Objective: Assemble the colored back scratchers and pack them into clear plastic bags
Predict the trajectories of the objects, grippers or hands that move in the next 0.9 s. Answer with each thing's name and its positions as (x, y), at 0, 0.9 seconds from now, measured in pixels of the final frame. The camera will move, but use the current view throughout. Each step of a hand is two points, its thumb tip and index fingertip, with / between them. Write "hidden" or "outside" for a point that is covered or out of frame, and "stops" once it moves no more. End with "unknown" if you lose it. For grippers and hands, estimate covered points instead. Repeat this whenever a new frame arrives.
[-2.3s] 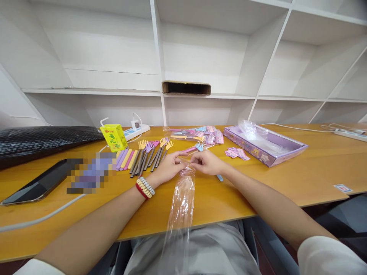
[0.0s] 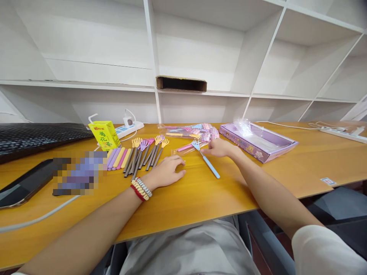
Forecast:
right hand: (202, 151)/(214, 155) (197, 159)/(204, 161)

